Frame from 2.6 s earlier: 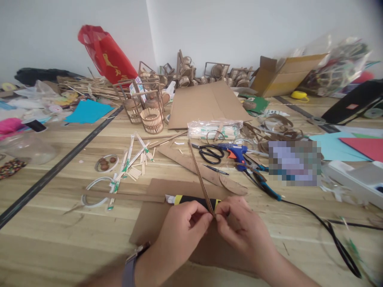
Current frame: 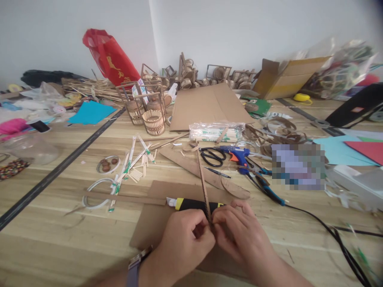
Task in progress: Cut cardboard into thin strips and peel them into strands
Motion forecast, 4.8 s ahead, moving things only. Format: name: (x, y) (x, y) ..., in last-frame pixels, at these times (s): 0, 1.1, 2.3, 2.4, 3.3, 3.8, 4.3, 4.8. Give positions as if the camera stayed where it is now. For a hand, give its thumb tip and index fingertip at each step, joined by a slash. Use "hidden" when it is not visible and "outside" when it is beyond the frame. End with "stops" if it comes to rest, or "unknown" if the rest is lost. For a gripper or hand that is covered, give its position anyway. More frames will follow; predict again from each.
thin corrugated cardboard strip: (204, 187) (218, 176) (212, 185) (212, 185) (209, 185) (208, 190) (210, 185) (209, 192)
curled brown paper strand: hidden hidden hidden hidden hidden (233, 212) (226, 217) (237, 212)
left hand: (205, 231)/(202, 239) (210, 221)/(210, 237) (219, 224)/(214, 244) (219, 226)/(214, 243) (221, 222)/(217, 242) (224, 229)/(219, 244) (220, 221)/(219, 236) (221, 231)/(217, 249)
right hand: (220, 218)/(217, 229) (227, 215)/(222, 227) (226, 219)/(221, 224) (228, 218)/(223, 224) (225, 221)/(216, 223) (229, 217)/(222, 219) (223, 220)/(216, 222) (230, 216)/(225, 221)

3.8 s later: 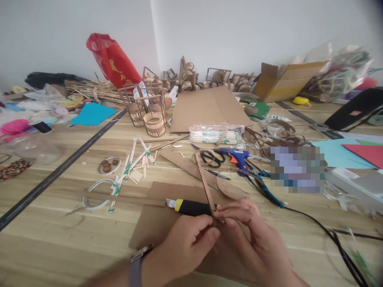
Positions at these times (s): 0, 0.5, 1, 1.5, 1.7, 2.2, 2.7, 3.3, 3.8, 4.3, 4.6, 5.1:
thin corrugated cardboard strip: (207, 191) (209, 186) (208, 193) (213, 186) (213, 190) (208, 197) (212, 189) (212, 191) (212, 195) stops
curled brown paper strand: (231, 213) (225, 218) (235, 213) (225, 219) (232, 217) (234, 216) (227, 219) (227, 222) (241, 215) (231, 220) (244, 221) (239, 225)
left hand: (222, 230)/(217, 245) (219, 222)/(218, 238) (219, 232)/(215, 250) (218, 221)/(217, 235) (218, 225)/(217, 241) (224, 231)/(219, 241) (218, 225)/(218, 244) (219, 223)/(220, 236) (219, 229)/(217, 253) (218, 222)/(218, 240) (219, 226)/(220, 244) (219, 226)/(219, 242)
right hand: (227, 218)/(220, 220) (221, 221)/(215, 223) (228, 217)/(223, 222) (220, 223)/(214, 224) (224, 222)/(218, 224) (226, 221)/(222, 223) (224, 222)/(218, 226) (221, 226)/(216, 229) (227, 219)/(221, 222) (221, 226)/(214, 224) (227, 222)/(220, 223) (223, 226)/(218, 226)

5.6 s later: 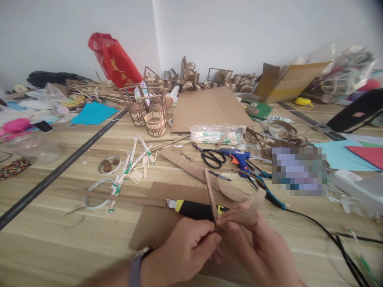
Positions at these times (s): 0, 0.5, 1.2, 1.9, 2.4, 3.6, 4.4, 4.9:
curled brown paper strand: (250, 214) (240, 221) (251, 225) (248, 218) (252, 208) (253, 209) (251, 207) (256, 202)
left hand: (223, 234)/(218, 257) (222, 226)/(221, 240) (225, 232)/(221, 247) (224, 227)/(218, 249) (226, 232)/(219, 253) (227, 235)/(221, 252) (222, 223)/(221, 242) (226, 231)/(221, 254)
right hand: (230, 222)/(225, 223) (223, 227)/(217, 228) (225, 229)/(221, 231) (225, 227)/(218, 227) (228, 220)/(223, 224) (225, 225)/(222, 228) (223, 226)/(215, 224) (228, 219)/(223, 221)

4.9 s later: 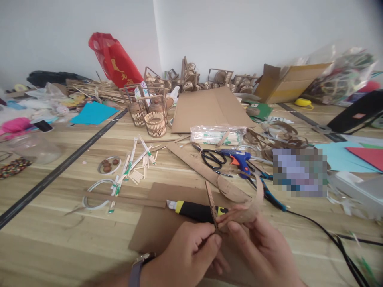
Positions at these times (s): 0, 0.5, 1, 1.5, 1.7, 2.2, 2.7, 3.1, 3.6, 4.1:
curled brown paper strand: (257, 203) (254, 205) (266, 204) (264, 206) (265, 200) (251, 199) (268, 197) (248, 196) (268, 193) (249, 193)
left hand: (226, 233)/(221, 256) (221, 225)/(220, 247) (225, 232)/(221, 254) (222, 226)/(219, 248) (226, 233)/(219, 256) (223, 225)/(221, 244) (227, 235)/(222, 252) (223, 227)/(220, 246) (226, 232)/(220, 254) (222, 226)/(221, 243)
right hand: (229, 221)/(224, 222) (224, 227)/(217, 225) (230, 221)/(224, 224) (224, 226)/(218, 225) (230, 221)/(223, 223) (223, 227)/(217, 225) (229, 224)/(224, 226) (222, 228)/(217, 225) (230, 223)/(225, 224) (222, 226)/(216, 225)

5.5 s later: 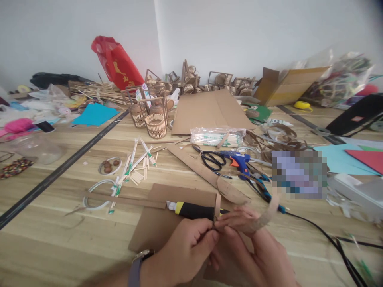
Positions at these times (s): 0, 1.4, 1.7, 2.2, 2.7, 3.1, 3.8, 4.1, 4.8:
thin corrugated cardboard strip: (217, 213) (213, 211) (214, 211) (214, 214) (214, 213) (214, 218) (212, 214) (215, 220) (211, 217)
curled brown paper strand: (274, 205) (259, 196) (252, 191) (260, 196) (255, 190) (263, 195) (250, 189) (268, 193) (247, 192)
left hand: (224, 229)/(221, 250) (220, 227)/(220, 244) (221, 225)/(219, 247) (223, 232)/(222, 247) (221, 226)/(219, 248) (222, 229)/(220, 247) (219, 224)/(222, 242) (222, 230)/(223, 253) (218, 225)/(223, 241)

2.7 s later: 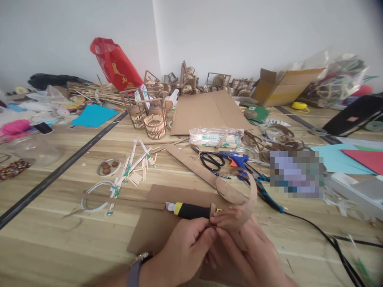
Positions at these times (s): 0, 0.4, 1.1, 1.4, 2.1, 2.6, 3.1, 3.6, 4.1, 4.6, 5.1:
thin corrugated cardboard strip: (212, 214) (213, 218) (211, 215) (214, 221) (210, 218) (210, 220) (209, 220) (210, 222) (210, 224) (218, 232) (218, 229)
curled brown paper strand: (253, 190) (260, 195) (248, 189) (265, 193) (245, 192) (249, 194) (240, 193) (244, 194) (243, 194) (243, 189) (223, 199)
left hand: (220, 226)/(218, 248) (221, 229)/(219, 247) (217, 225)/(220, 242) (220, 230)/(222, 254) (217, 225)/(222, 242) (218, 227)/(220, 244) (215, 225)/(218, 245) (216, 225)/(220, 234) (214, 226)/(213, 245) (222, 236)/(218, 255) (222, 233)/(218, 251)
right hand: (224, 227)/(216, 227) (225, 228)/(219, 230) (222, 227)/(214, 226) (228, 227)/(221, 226) (223, 227)/(216, 225) (224, 229)/(218, 227) (224, 227)/(217, 227) (224, 229)/(217, 225) (225, 226)/(216, 224) (233, 211)/(226, 219) (221, 217)/(221, 224)

